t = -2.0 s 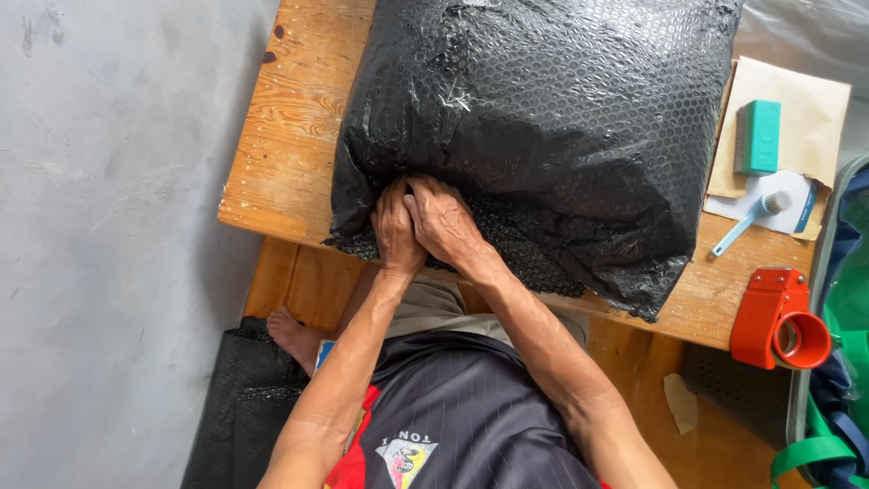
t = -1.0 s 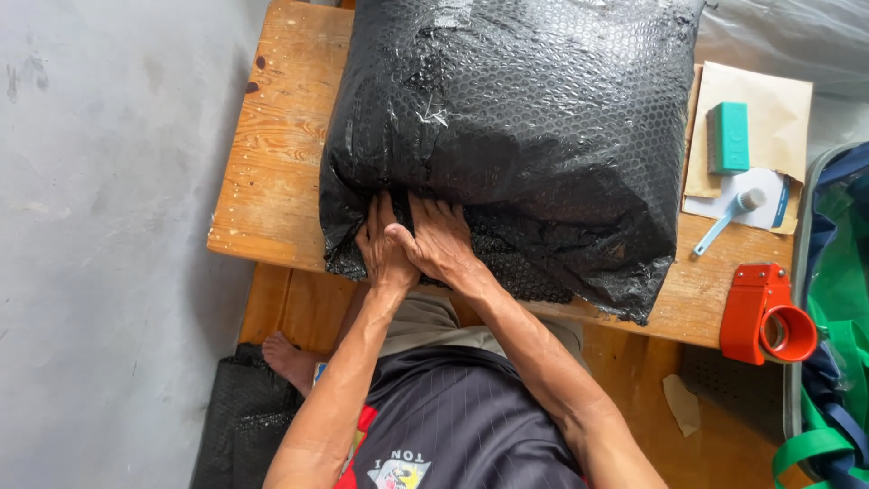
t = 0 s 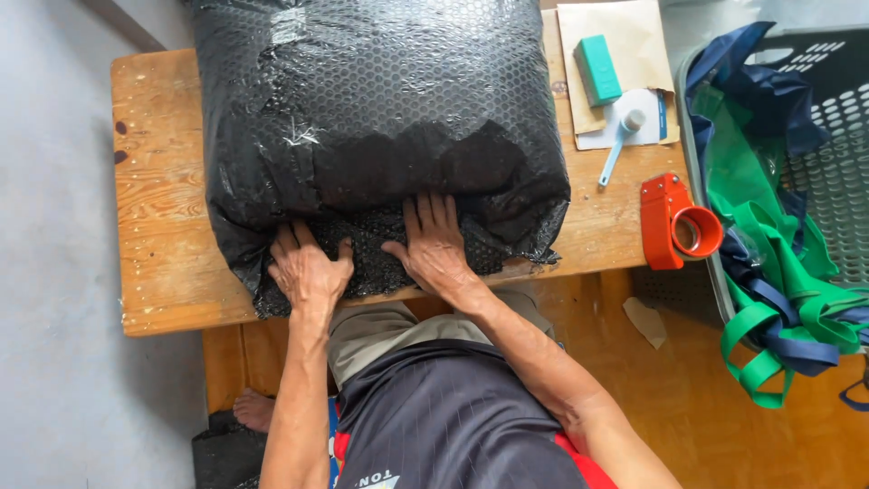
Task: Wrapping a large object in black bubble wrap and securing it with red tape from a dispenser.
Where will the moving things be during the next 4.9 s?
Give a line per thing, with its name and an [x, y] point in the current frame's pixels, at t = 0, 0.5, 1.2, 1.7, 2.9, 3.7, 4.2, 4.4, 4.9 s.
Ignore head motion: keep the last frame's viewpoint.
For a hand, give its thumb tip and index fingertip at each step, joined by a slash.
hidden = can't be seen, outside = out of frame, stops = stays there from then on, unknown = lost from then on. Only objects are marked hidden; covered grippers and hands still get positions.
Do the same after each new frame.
left hand: [349, 247]/[300, 223] [446, 238]/[440, 202] [445, 243]/[456, 201] [444, 243]/[460, 200] [446, 249]/[398, 199] [438, 249]/[401, 196] [448, 245]/[398, 197] [447, 245]/[397, 203] [442, 248]/[391, 199]
right hand: [383, 245]/[408, 203] [468, 224]/[476, 210] [452, 224]/[478, 195] [479, 235]/[504, 205] [456, 221]/[498, 193] [419, 219]/[444, 183] [453, 218]/[492, 186] [454, 219]/[493, 197] [461, 212]/[495, 190]

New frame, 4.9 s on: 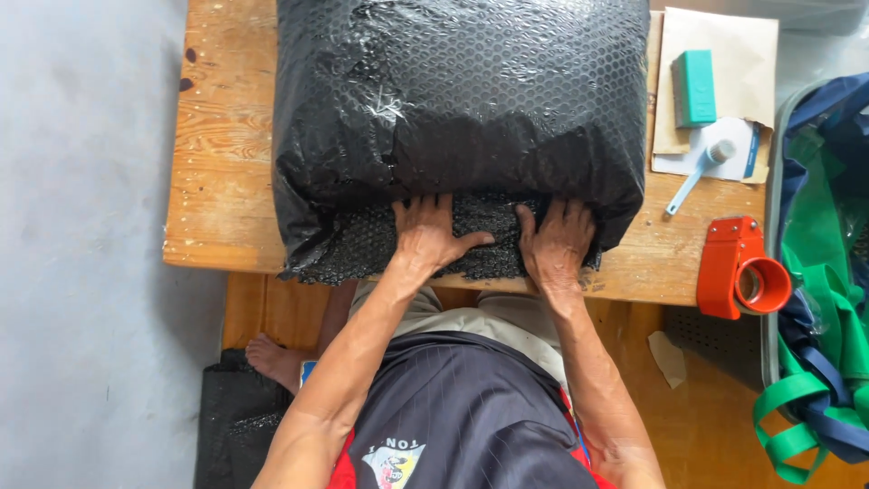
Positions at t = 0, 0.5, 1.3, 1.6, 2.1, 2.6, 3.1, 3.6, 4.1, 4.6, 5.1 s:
black bubble-wrapped package: [459, 133] [460, 126] [462, 126] [457, 131] [458, 132] [452, 132] [458, 134] [460, 129] [458, 124] [460, 125] [533, 158]
left hand: [492, 244]/[449, 182] [379, 218]/[357, 192] [378, 202]/[362, 199] [389, 203]/[364, 187] [389, 224]/[364, 202] [366, 245]/[343, 234] [309, 237]/[296, 238] [309, 195]/[277, 182] [315, 189]/[280, 180] [315, 189]/[281, 178] [379, 222]/[306, 192]
right hand: [518, 210]/[558, 195] [435, 241]/[443, 214] [400, 276]/[402, 230] [406, 256]/[405, 231] [328, 203]/[314, 193] [342, 200]/[321, 184] [355, 206]/[321, 191] [356, 206]/[324, 187] [370, 224]/[351, 203] [482, 232]/[496, 200] [693, 270]/[743, 287]

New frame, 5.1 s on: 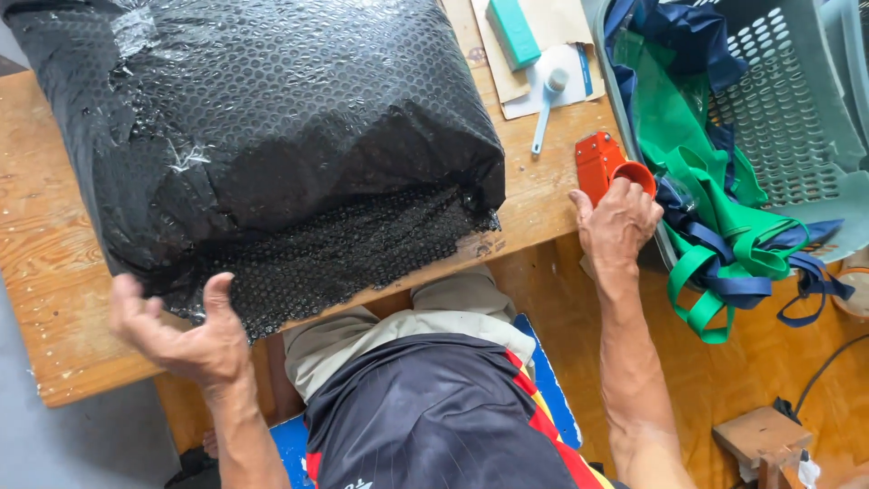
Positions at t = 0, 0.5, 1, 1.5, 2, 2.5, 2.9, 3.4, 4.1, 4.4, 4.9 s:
red tape dispenser: [606, 168] [543, 296] [491, 325] [484, 327] [479, 332] [480, 318] [561, 285] [605, 163] [616, 172] stops
small piece of clear tape: hidden hidden hidden hidden hidden hidden hidden [486, 280] [489, 283] [502, 285] [527, 281]
left hand: [225, 278]/[125, 281] [457, 264]/[470, 258] [464, 280]/[460, 259] [459, 284]/[444, 261] [437, 274]/[422, 247] [468, 295]/[466, 265] [523, 327]/[538, 315] [441, 258]/[468, 239] [457, 273]/[468, 236] [493, 301]/[489, 237] [460, 287]/[427, 214]
right hand: [572, 194]/[615, 193] [531, 313]/[531, 307] [487, 346]/[491, 339] [471, 359]/[491, 337] [468, 365]/[487, 341] [464, 345]/[487, 332] [535, 302]/[558, 304] [571, 184]/[614, 171] [493, 278]/[497, 277] [512, 287]/[514, 289] [540, 277]/[541, 285]

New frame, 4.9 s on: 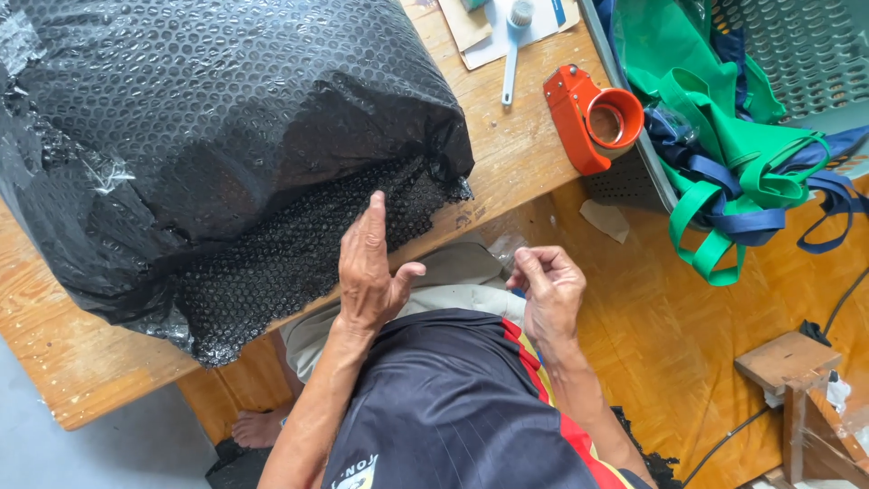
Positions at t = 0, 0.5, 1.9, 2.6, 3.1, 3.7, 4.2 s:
red tape dispenser: [589, 120] [589, 120] [457, 289] [436, 304] stops
small piece of clear tape: [508, 251] [506, 222] stops
left hand: [426, 275]/[380, 201] [429, 279]/[388, 214] [377, 254]/[404, 223] [404, 259]/[390, 237] [393, 259]/[374, 239] [391, 259]/[369, 237] [386, 258]/[364, 236]
right hand: [520, 247]/[522, 255] [509, 202]/[520, 219] [456, 309]/[465, 303] [437, 346]/[448, 310] [429, 341]/[441, 310] stops

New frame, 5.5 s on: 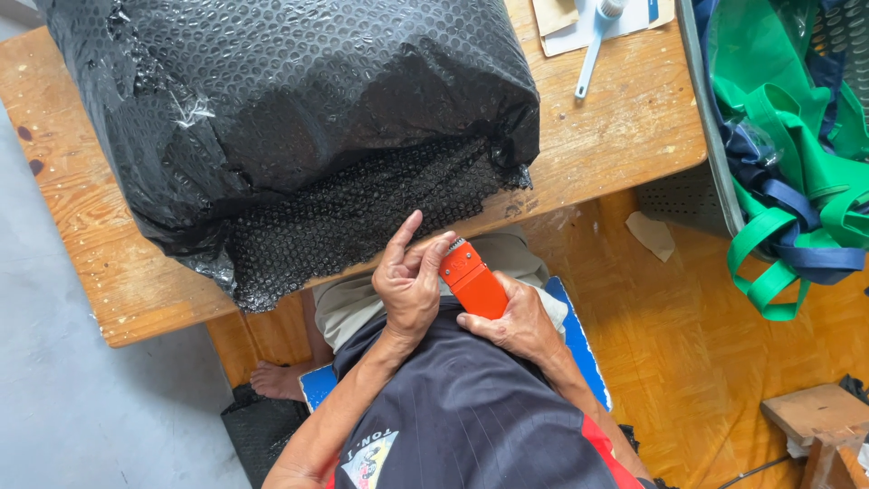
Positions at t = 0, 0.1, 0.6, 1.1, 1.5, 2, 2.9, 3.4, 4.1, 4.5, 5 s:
red tape dispenser: [474, 281] [475, 280] [493, 282] [506, 297] [535, 253] [674, 103] [676, 110] stops
small piece of clear tape: hidden hidden hidden hidden hidden hidden [519, 219] [524, 243] [607, 234] [611, 205] [616, 199]
left hand: [446, 243]/[418, 212] [454, 248]/[427, 217] [491, 257]/[489, 238] [482, 278]/[502, 269] [539, 386]/[572, 379] [466, 246]/[478, 190] [448, 257]/[482, 195] [506, 335]/[502, 200] [507, 309]/[497, 204] [497, 292]/[483, 203] [493, 278]/[474, 196]
right hand: [461, 321]/[477, 299] [460, 319]/[477, 297] [466, 318]/[480, 296] [474, 326]/[485, 302] [507, 283]/[512, 262] [626, 130]/[672, 130] [517, 222]/[528, 195] [527, 246]/[546, 225] [614, 226]/[650, 223] [621, 190]/[651, 200] [636, 195]/[683, 210]

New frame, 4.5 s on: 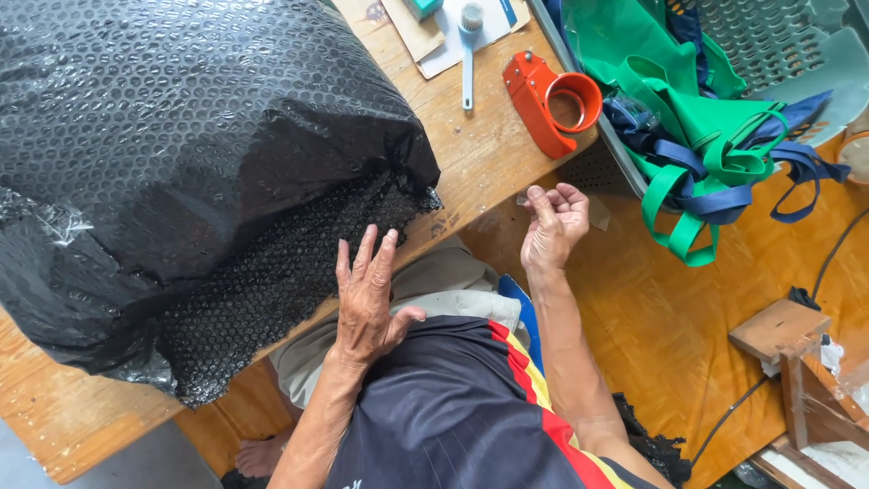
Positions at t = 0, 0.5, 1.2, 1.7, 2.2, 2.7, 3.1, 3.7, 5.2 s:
red tape dispenser: [549, 105] [549, 105] [506, 211] [426, 309] [410, 309] [410, 313] [407, 314] [404, 311] [531, 99]
left hand: [429, 320]/[392, 239] [423, 307]/[382, 234] [357, 269]/[386, 234] [379, 271]/[380, 247] [373, 270]/[363, 249] [362, 270]/[346, 245] [359, 268]/[341, 244] [370, 283]/[345, 259] [315, 345]/[368, 228]
right hand: [531, 184]/[561, 186] [548, 184]/[594, 187] [494, 232]/[501, 231] [430, 328]/[438, 319] [412, 356]/[420, 324] [411, 357]/[420, 338] [409, 350]/[419, 333] [398, 347]/[410, 330] [431, 246]/[431, 228]

